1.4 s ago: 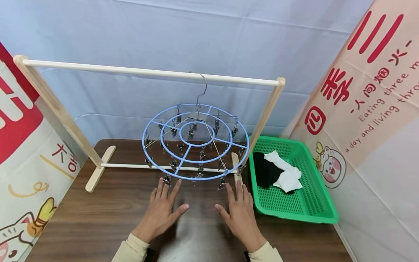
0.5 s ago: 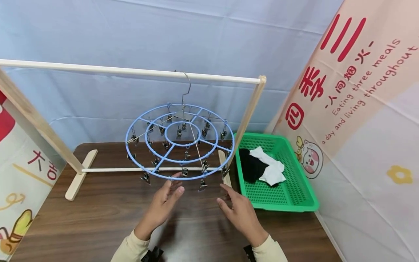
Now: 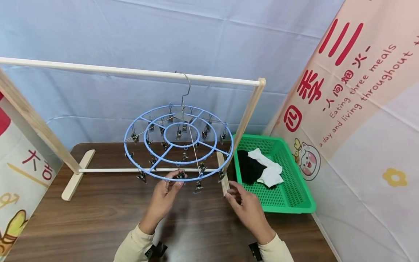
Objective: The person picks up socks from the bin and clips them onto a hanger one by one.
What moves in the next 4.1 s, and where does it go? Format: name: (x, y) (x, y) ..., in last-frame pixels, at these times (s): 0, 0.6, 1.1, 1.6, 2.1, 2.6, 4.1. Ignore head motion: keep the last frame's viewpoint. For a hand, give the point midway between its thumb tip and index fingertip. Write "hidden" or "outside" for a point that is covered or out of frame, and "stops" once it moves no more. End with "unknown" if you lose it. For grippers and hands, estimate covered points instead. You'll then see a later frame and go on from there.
black sock: (247, 168) (247, 168) (247, 168) (246, 174) (243, 164) (244, 167) (238, 185)
right hand: (232, 188) (259, 159) (256, 152) (246, 158) (248, 169) (253, 164) (254, 173)

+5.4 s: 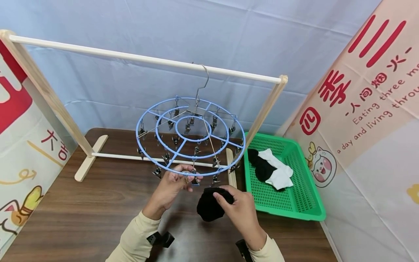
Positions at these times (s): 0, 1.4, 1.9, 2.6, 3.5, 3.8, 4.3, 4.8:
black sock: (211, 205) (195, 199) (196, 198) (189, 192) (191, 184) stops
left hand: (199, 172) (193, 169) (195, 169) (194, 171) (190, 169) (188, 168) (184, 172) (188, 176)
right hand: (219, 192) (205, 190) (204, 186) (206, 192) (214, 198) (217, 198) stops

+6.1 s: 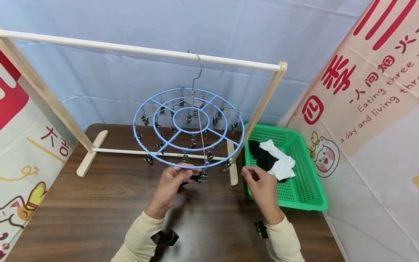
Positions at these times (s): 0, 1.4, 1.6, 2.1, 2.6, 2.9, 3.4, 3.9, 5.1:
black sock: (261, 155) (256, 150) (255, 151) (255, 156) (255, 159) (256, 159) (260, 150) (267, 150) (263, 166)
left hand: (199, 169) (206, 171) (206, 172) (207, 174) (207, 172) (208, 171) (213, 173) stops
right hand: (248, 169) (264, 153) (262, 157) (263, 165) (262, 165) (258, 160) (269, 148) (282, 142) (273, 162)

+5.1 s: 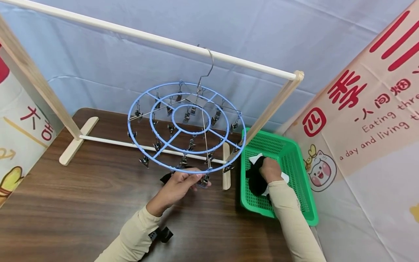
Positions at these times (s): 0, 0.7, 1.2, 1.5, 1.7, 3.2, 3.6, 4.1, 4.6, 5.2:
black sock: (257, 172) (256, 170) (260, 160) (262, 161) (263, 163) (257, 181) (240, 193) (218, 201) (207, 205) (197, 206)
left hand: (210, 175) (213, 180) (214, 181) (213, 180) (213, 180) (209, 180) (205, 177) (202, 175) stops
right hand: (268, 169) (268, 165) (273, 162) (279, 159) (280, 158) (271, 176) (254, 189) (229, 199) (217, 202) (207, 200)

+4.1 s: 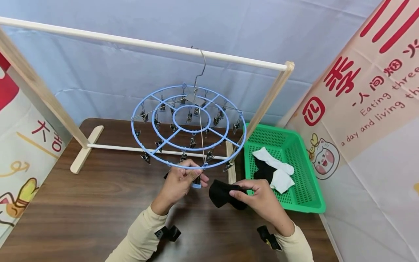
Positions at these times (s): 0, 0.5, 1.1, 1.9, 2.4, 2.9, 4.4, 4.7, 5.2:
black sock: (224, 194) (216, 198) (208, 201) (201, 199) (199, 194) (197, 197) (176, 184) (165, 179) (165, 179)
white sock: (272, 160) (272, 160) (272, 160) (272, 160) (272, 160) (272, 160) (272, 160) (260, 150) (262, 155)
left hand: (206, 171) (204, 170) (204, 172) (205, 172) (203, 172) (200, 181) (176, 184) (176, 181) (179, 181)
right hand: (234, 191) (223, 195) (213, 194) (210, 193) (209, 192) (203, 199) (257, 166) (267, 157) (269, 158)

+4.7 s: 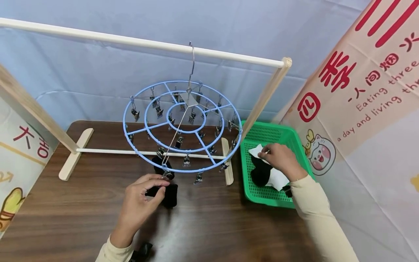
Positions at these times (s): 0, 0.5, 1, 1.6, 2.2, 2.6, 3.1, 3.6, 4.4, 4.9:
white sock: (258, 152) (259, 155) (255, 155) (253, 157) (259, 159) (265, 158) (267, 156) (271, 156) (254, 180) (247, 190)
left hand: (171, 186) (175, 186) (171, 187) (165, 190) (179, 197) (195, 191) (197, 181) (202, 179) (206, 181) (206, 181)
right hand: (264, 156) (266, 156) (265, 153) (262, 153) (268, 152) (273, 152) (282, 147) (284, 147) (259, 166) (246, 177)

